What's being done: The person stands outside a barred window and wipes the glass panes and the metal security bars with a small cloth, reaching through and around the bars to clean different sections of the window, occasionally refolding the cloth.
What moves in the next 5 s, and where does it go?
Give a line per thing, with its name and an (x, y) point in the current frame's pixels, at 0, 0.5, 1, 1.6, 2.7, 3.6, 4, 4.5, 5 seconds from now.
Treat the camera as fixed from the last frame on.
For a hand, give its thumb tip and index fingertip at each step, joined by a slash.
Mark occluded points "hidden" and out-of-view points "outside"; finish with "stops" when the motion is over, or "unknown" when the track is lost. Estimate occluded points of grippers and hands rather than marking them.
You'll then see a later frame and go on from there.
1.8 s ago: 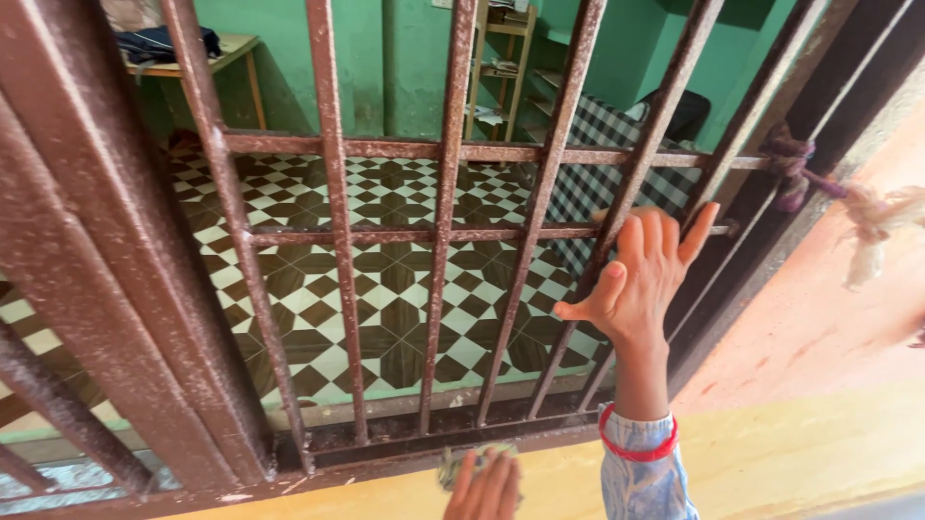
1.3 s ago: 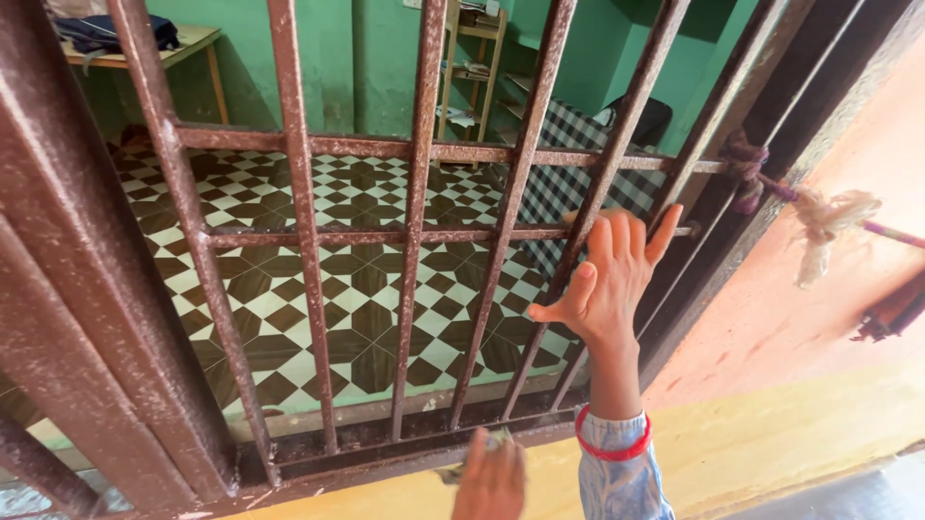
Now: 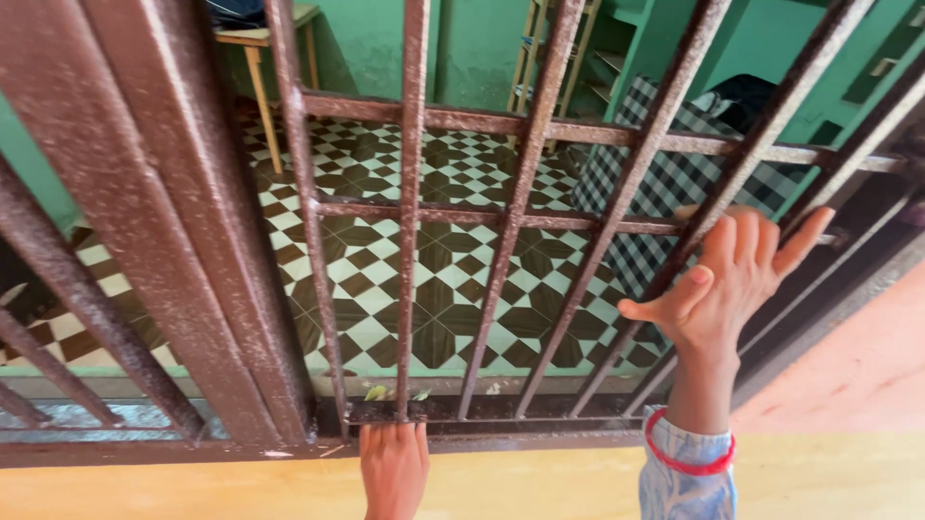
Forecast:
small yellow and blue patterned cloth: (393, 396) (601, 429) (622, 431) (413, 434) (341, 425) (326, 203) (330, 249) (340, 350) (359, 399)
left hand: (428, 413)/(410, 408) (603, 430)/(606, 418) (608, 440)/(626, 403) (402, 448)/(413, 409) (353, 421)/(331, 398) (347, 222)/(305, 194) (350, 266)/(320, 260) (358, 348)/(335, 355) (387, 389)/(329, 366)
right hand: (656, 280)/(706, 258) (631, 292)/(705, 237) (632, 293)/(699, 230) (657, 280)/(710, 251) (644, 283)/(707, 261) (649, 280)/(705, 254) (652, 283)/(707, 253) (651, 281)/(706, 251) (658, 273)/(700, 245)

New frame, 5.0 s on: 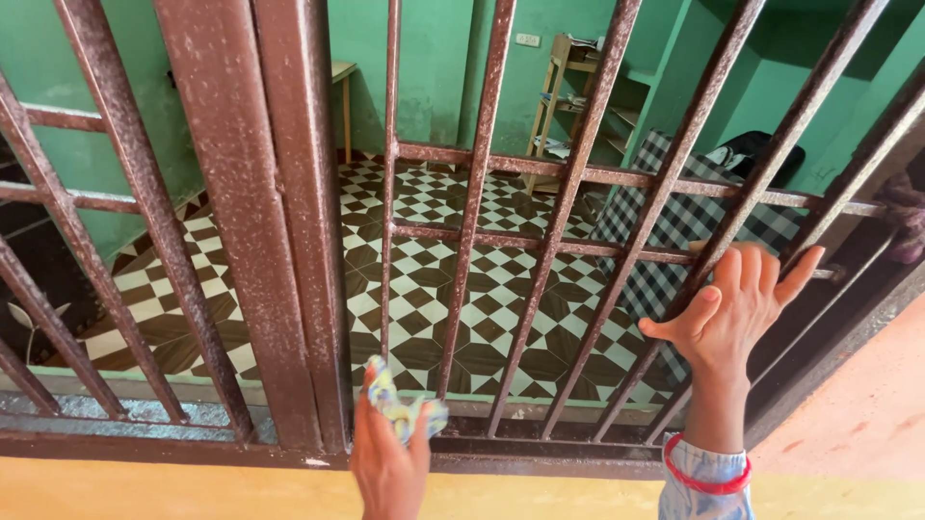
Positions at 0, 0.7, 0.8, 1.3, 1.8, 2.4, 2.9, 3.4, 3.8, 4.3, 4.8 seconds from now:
small yellow and blue patterned cloth: (402, 406) (457, 270) (458, 275) (454, 336) (444, 404) (561, 233) (518, 309) (500, 400) (453, 244) (459, 194) (445, 348)
left hand: (427, 399)/(378, 374) (473, 271)/(432, 237) (471, 281)/(442, 249) (471, 331)/(446, 312) (457, 404)/(434, 374) (564, 250)/(555, 219) (528, 326)/(520, 301) (513, 400)/(506, 374) (476, 288)/(454, 249) (483, 221)/(476, 182) (458, 355)/(446, 338)
right hand: (675, 298)/(713, 278) (658, 299)/(716, 274) (659, 300)/(716, 276) (676, 290)/(715, 277) (671, 291)/(717, 277) (648, 301)/(718, 263) (672, 297)/(717, 267) (656, 302)/(715, 272) (659, 300)/(715, 278) (660, 305)/(720, 276) (651, 309)/(723, 281)

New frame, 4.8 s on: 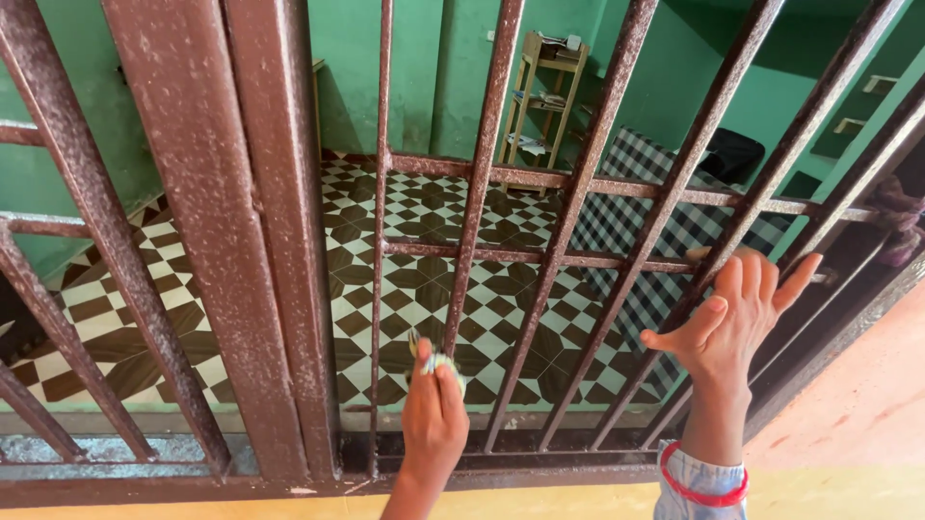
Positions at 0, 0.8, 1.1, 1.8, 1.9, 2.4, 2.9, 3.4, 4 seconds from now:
small yellow and blue patterned cloth: (438, 364) (473, 387) (520, 241) (505, 325) (496, 356) (496, 398) (637, 256) (599, 270) (531, 421)
left hand: (451, 369)/(439, 354) (487, 410)/(472, 380) (539, 297)/(526, 244) (512, 344)/(514, 317) (508, 371)/(508, 345) (486, 410)/(495, 372) (587, 332)/(616, 244) (479, 214)/(450, 192) (472, 202)/(449, 218)
right hand: (651, 319)/(717, 286) (694, 273)/(700, 281) (685, 281)/(702, 278) (679, 284)/(699, 274) (680, 283)/(698, 276) (699, 371)/(709, 320) (593, 382)/(655, 264) (595, 300)/(617, 259) (531, 447)/(538, 409)

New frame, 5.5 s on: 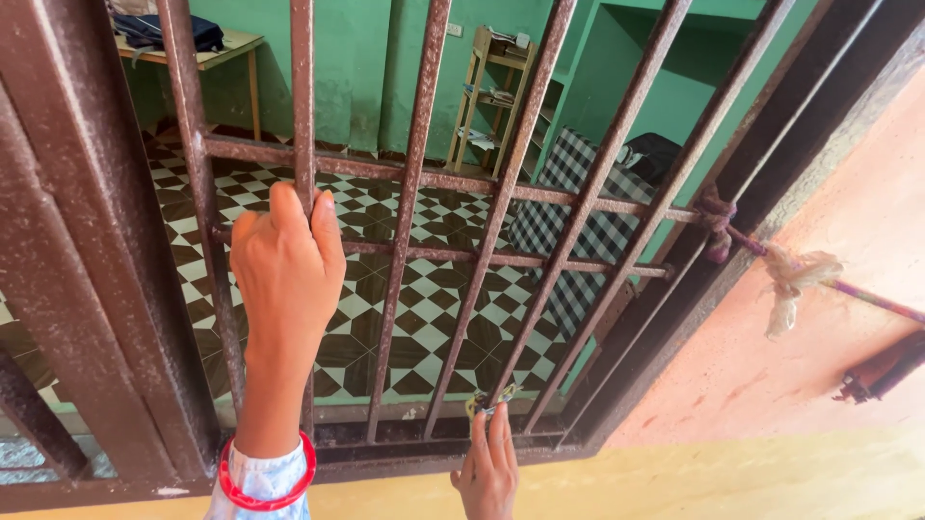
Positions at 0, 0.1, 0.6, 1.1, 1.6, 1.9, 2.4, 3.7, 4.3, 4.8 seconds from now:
small yellow and blue patterned cloth: (490, 403) (484, 411) (635, 268) (592, 315) (536, 407) (535, 444) hidden (434, 439) (381, 442) hidden
left hand: (325, 197)/(310, 213) (323, 195)/(307, 212) (325, 214)/(317, 195) (320, 212)/(314, 192) (318, 214)/(313, 195) (324, 213)/(314, 192) (319, 213)/(314, 192) (327, 208)/(316, 195) (327, 212)/(319, 192) (332, 211)/(323, 191)
right hand: (474, 444)/(480, 411) (475, 452)/(477, 417) (624, 310)/(640, 271) (578, 359)/(585, 328) (529, 438)/(534, 405) (522, 504)/(529, 454) (530, 476)/(539, 420) (445, 446)/(440, 410) (401, 460)/(389, 412) (355, 479)/(338, 436)

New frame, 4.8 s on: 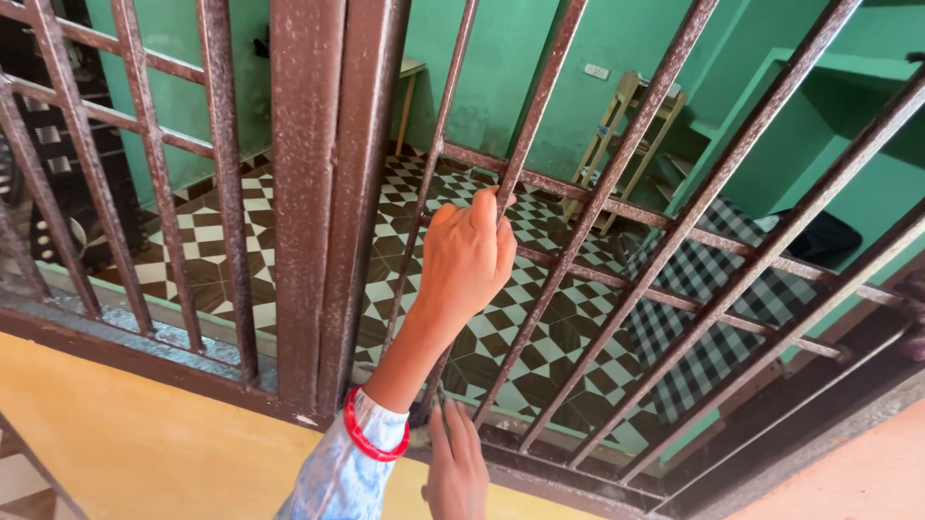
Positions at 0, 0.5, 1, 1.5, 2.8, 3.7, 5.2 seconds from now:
right hand: (445, 467)/(440, 422) (381, 468)/(382, 423) (407, 453)/(413, 439) (367, 466)/(388, 427) outside (383, 480)/(398, 425) (663, 501)/(666, 480)

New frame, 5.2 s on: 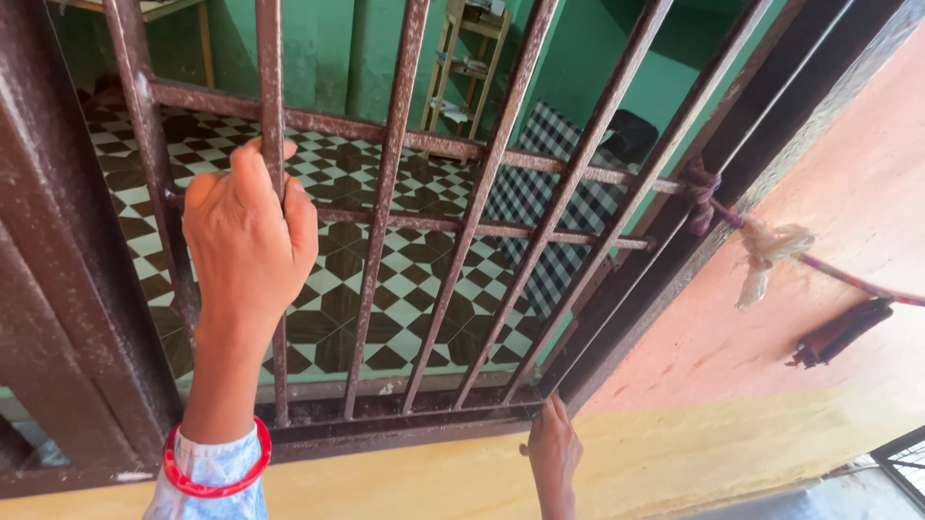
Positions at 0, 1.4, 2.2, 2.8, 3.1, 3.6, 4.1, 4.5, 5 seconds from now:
small yellow and blue patterned cloth: hidden (548, 430) (398, 448) (242, 465) (251, 426) hidden hidden hidden (461, 426)
left hand: (288, 182)/(278, 155) (264, 183)/(267, 160) (296, 179)/(288, 148) (315, 182)/(300, 156) (319, 182)/(302, 155) (319, 180)/(302, 155) (316, 180)/(297, 152) (315, 182)/(292, 156) (300, 183)/(284, 151)
right hand: (541, 405)/(541, 386) (523, 438)/(549, 401) (375, 451)/(396, 410) (198, 503)/(205, 454) (185, 501)/(174, 458) (202, 506)/(207, 470) (253, 477)/(252, 429) (339, 456)/(324, 415) (450, 470)/(466, 404)

